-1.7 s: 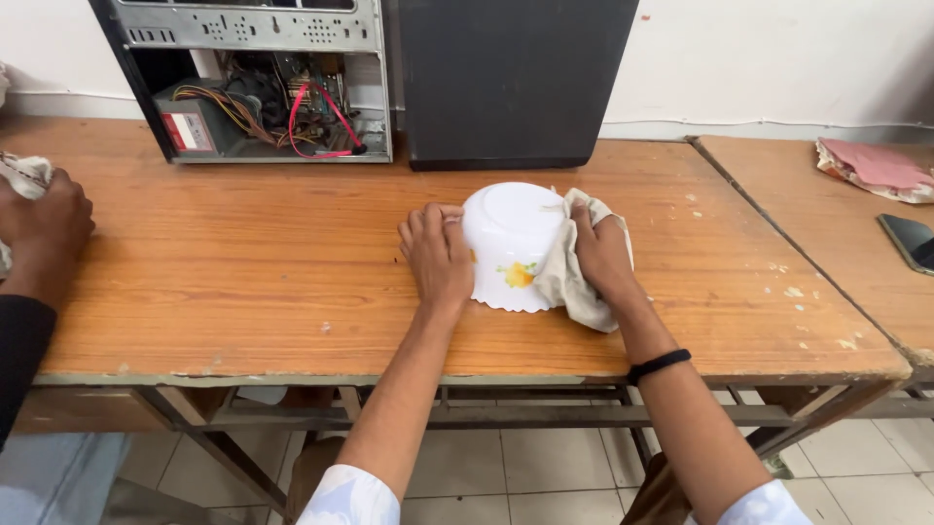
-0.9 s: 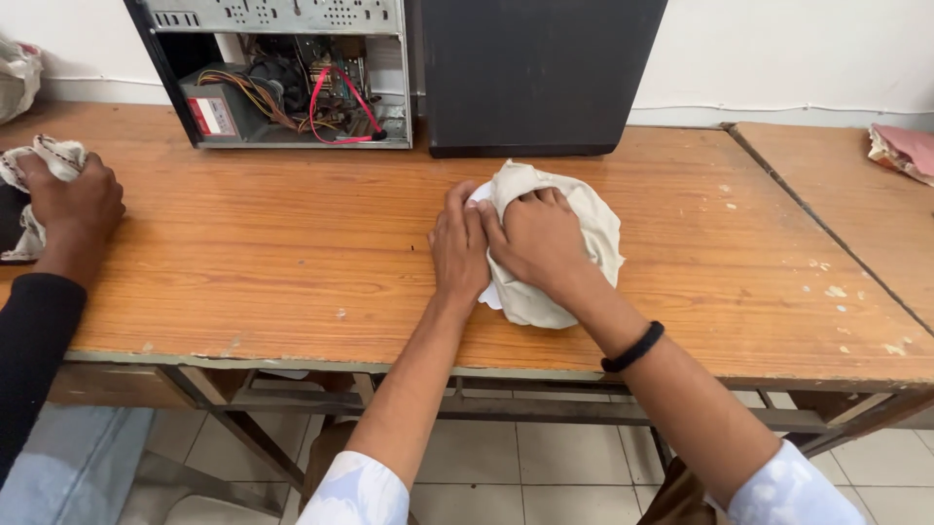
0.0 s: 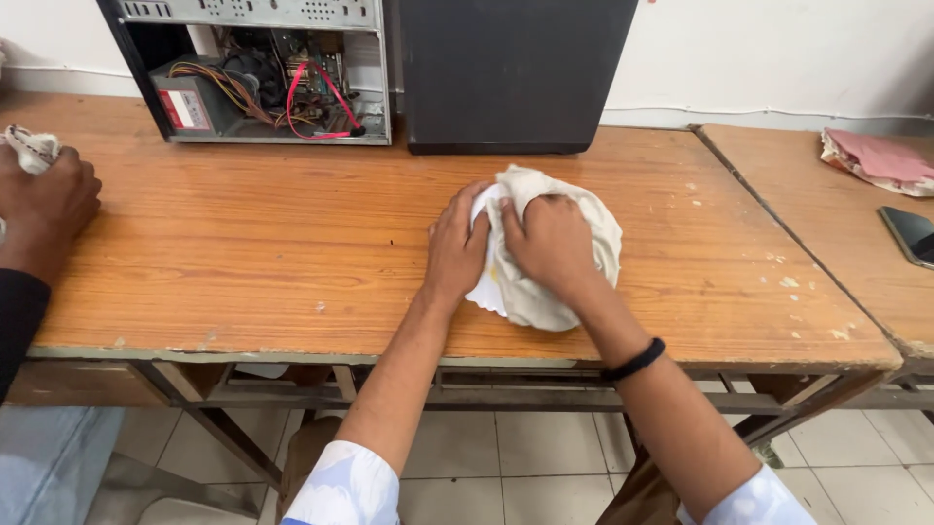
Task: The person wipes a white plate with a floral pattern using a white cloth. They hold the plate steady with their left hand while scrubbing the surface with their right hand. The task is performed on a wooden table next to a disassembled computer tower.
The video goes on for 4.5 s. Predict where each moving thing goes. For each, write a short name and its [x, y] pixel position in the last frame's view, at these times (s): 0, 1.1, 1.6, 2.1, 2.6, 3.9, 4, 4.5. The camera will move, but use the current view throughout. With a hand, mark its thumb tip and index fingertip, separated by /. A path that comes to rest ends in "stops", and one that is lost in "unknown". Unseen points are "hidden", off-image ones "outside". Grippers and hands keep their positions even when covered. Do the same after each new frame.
white floral bowl: [522, 254] [537, 243] [549, 258] [514, 246] [518, 254] [534, 254] stops
off-white cleaning cloth: [555, 248] [548, 214] [550, 229] [525, 194] [502, 196] [535, 195] [529, 186] [525, 228]
left hand: [485, 211]/[483, 181] [475, 214]/[478, 173] [471, 192]/[463, 161] [522, 184]/[495, 167] [502, 174]/[472, 173] [540, 187]/[519, 166] [531, 177]/[507, 160] [524, 234]/[523, 198]
right hand: [502, 201]/[524, 228] [468, 152]/[499, 192] [652, 143]/[628, 144] [613, 192]/[579, 193] [572, 202]/[568, 187] [587, 204]/[571, 202] [591, 203]/[575, 189] [580, 204]/[565, 196]

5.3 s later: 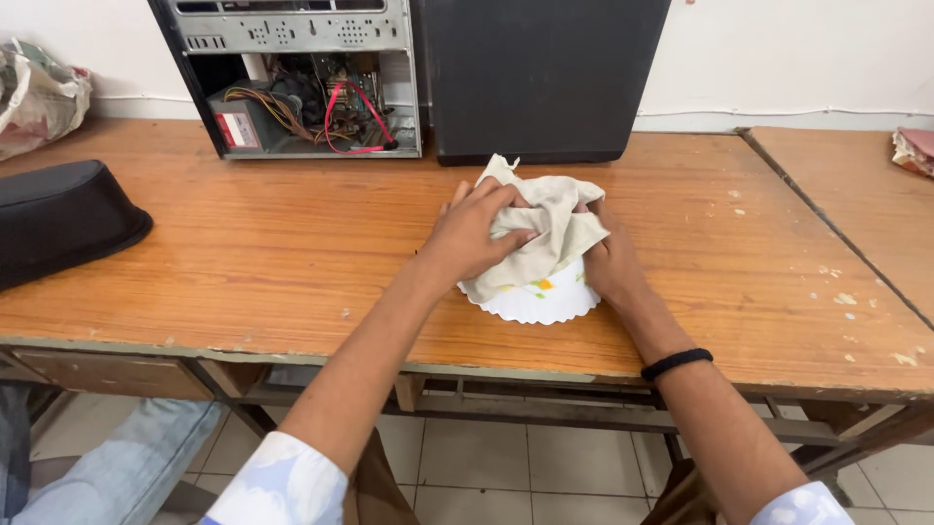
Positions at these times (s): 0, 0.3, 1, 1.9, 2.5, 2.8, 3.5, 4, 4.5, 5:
white floral bowl: [533, 258] [533, 256] [532, 260] [533, 267] [530, 269] [531, 274] [525, 273] [521, 275] [533, 265] [519, 271]
off-white cleaning cloth: [533, 229] [543, 221] [545, 221] [517, 226] [514, 196] [486, 216] [549, 201] [542, 237] [485, 222] [558, 198]
left hand: [534, 238]/[525, 212] [547, 225]/[530, 200] [548, 219]/[529, 192] [519, 222]/[496, 199] [495, 184]/[496, 205] [462, 215]/[464, 214] [563, 188]/[545, 199] [558, 247]/[546, 211] [468, 239]/[473, 228] [534, 206]/[567, 190]
right hand: [580, 207]/[569, 200] [584, 218]/[571, 213] [585, 214]/[570, 217] [582, 211]/[565, 194] [582, 216]/[563, 195] [577, 218]/[558, 197] [586, 216]/[560, 233] [566, 241]/[574, 217] [592, 210]/[599, 178] [568, 209]/[592, 141]

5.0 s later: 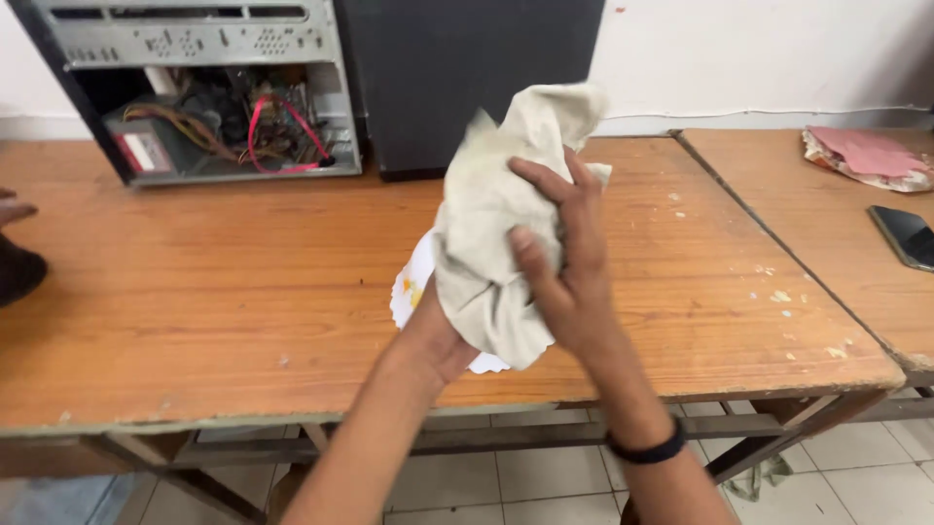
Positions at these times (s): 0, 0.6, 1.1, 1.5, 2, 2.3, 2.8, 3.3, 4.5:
white floral bowl: [474, 295] [486, 279] [465, 277] [469, 289] [478, 290] [476, 281] [476, 292] [466, 291] [451, 291]
off-white cleaning cloth: [511, 219] [489, 279] [512, 279] [529, 280] [530, 284] [520, 288] [494, 278] [505, 309] [518, 293]
left hand: [486, 226]/[518, 206] [432, 263]/[424, 230] [425, 275]/[395, 263] [432, 307]/[400, 286] [439, 266]/[422, 244] [453, 221]/[462, 202] [437, 221]/[453, 207] [440, 231]/[464, 214] [462, 225]/[444, 219]
right hand: [522, 232]/[542, 159] [469, 250]/[483, 215] [509, 242]/[509, 208] [529, 238]/[525, 215] [538, 243]/[533, 220] [533, 244]/[545, 223] [464, 243]/[491, 216] [462, 328]/[546, 241] [529, 264]/[522, 257]

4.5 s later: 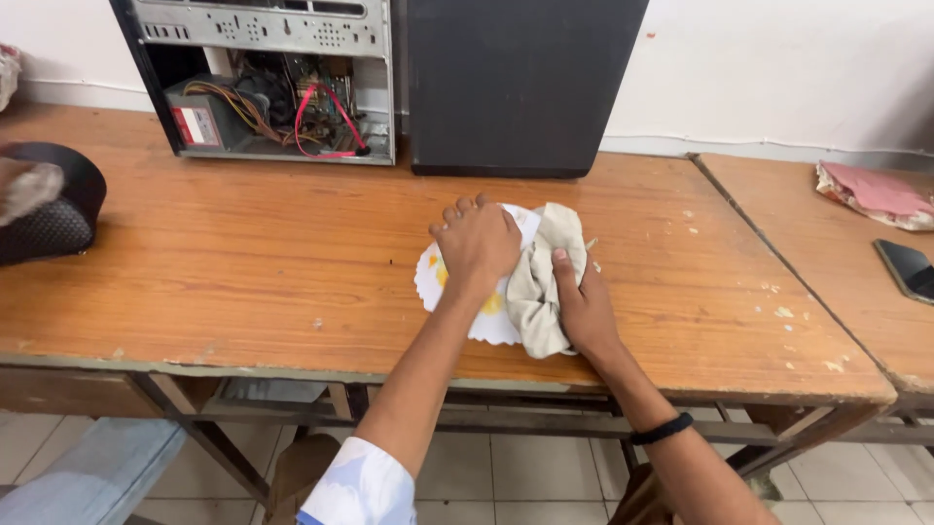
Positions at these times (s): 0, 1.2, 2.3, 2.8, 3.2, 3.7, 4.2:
white floral bowl: [486, 274] [508, 283] [486, 259] [514, 274] [521, 275] stops
off-white cleaning cloth: [549, 280] [533, 270] [555, 246] [559, 251] [555, 230] [536, 238] [575, 236]
left hand: [500, 215]/[481, 209] [499, 218]/[500, 209] [466, 207]/[427, 188] [520, 224]/[486, 201] [515, 217]/[499, 202] [503, 215]/[501, 205] [509, 218]/[504, 207]
right hand: [562, 253]/[553, 248] [524, 236]/[560, 215] [552, 217]/[549, 223] [561, 216]/[568, 205] [556, 188]/[551, 184] [525, 190]/[525, 204] [557, 214]/[546, 209]

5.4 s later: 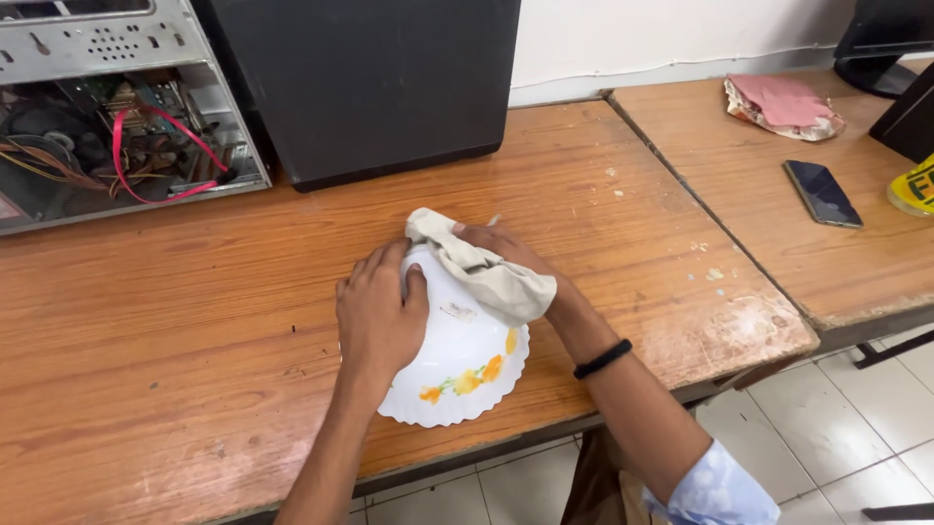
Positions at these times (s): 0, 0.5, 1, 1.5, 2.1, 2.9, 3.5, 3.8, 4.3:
white floral bowl: [442, 332] [419, 356] [439, 361] [430, 357] [420, 364] [405, 362] [416, 349] stops
off-white cleaning cloth: [486, 268] [499, 349] [481, 353] [509, 364] [474, 337] [470, 345] [471, 340] [462, 313] [468, 331]
left hand: [414, 272]/[403, 245] [419, 289]/[379, 273] [433, 291]/[424, 259] [412, 287]/[391, 262] [411, 273]/[407, 264] [409, 291]/[374, 265] [402, 273]/[405, 250] [408, 275]/[409, 252] [401, 269]/[395, 248]
right hand: [467, 240]/[453, 248] [501, 308]/[486, 288] [487, 312]/[477, 276] [519, 329]/[523, 302] [471, 279]/[460, 269] [465, 288]/[452, 267] [478, 289]/[470, 267] [458, 259]/[444, 251] [468, 282]/[456, 264]

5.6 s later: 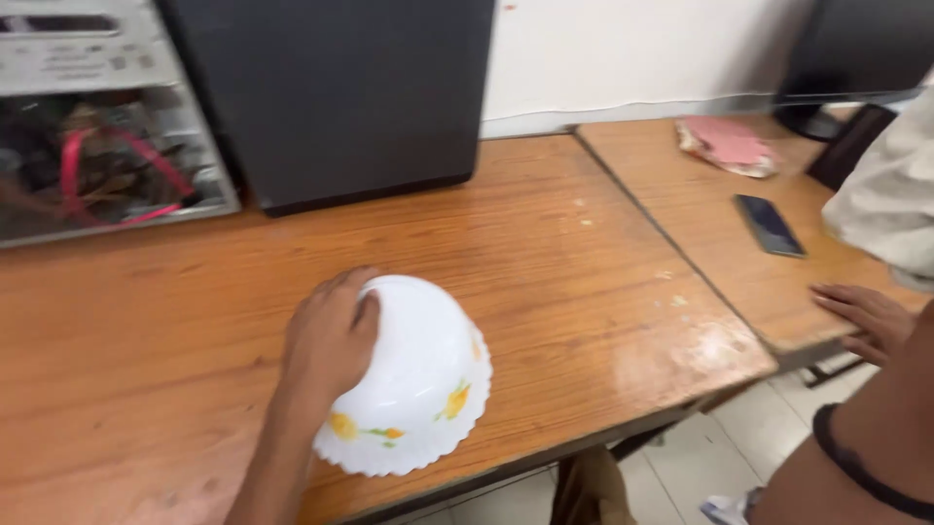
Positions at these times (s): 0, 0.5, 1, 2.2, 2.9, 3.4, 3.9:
white floral bowl: [403, 373] [386, 375] [389, 368] [383, 368] [385, 351] [386, 366] [387, 364]
off-white cleaning cloth: [890, 197] [404, 327] [464, 323] [448, 342] [492, 313] [401, 327] [430, 356]
left hand: [366, 292]/[367, 271] [370, 324]/[373, 290] [363, 290]/[367, 274] [329, 330]/[308, 303] [362, 291]/[329, 279] [392, 303]/[369, 270] [370, 291]/[365, 272]
right hand: [831, 337]/[823, 298] [383, 299]/[373, 262] [470, 294]/[458, 285] [453, 298]/[432, 293] [530, 274]/[522, 260] [391, 295]/[384, 266] [431, 340]/[435, 296]

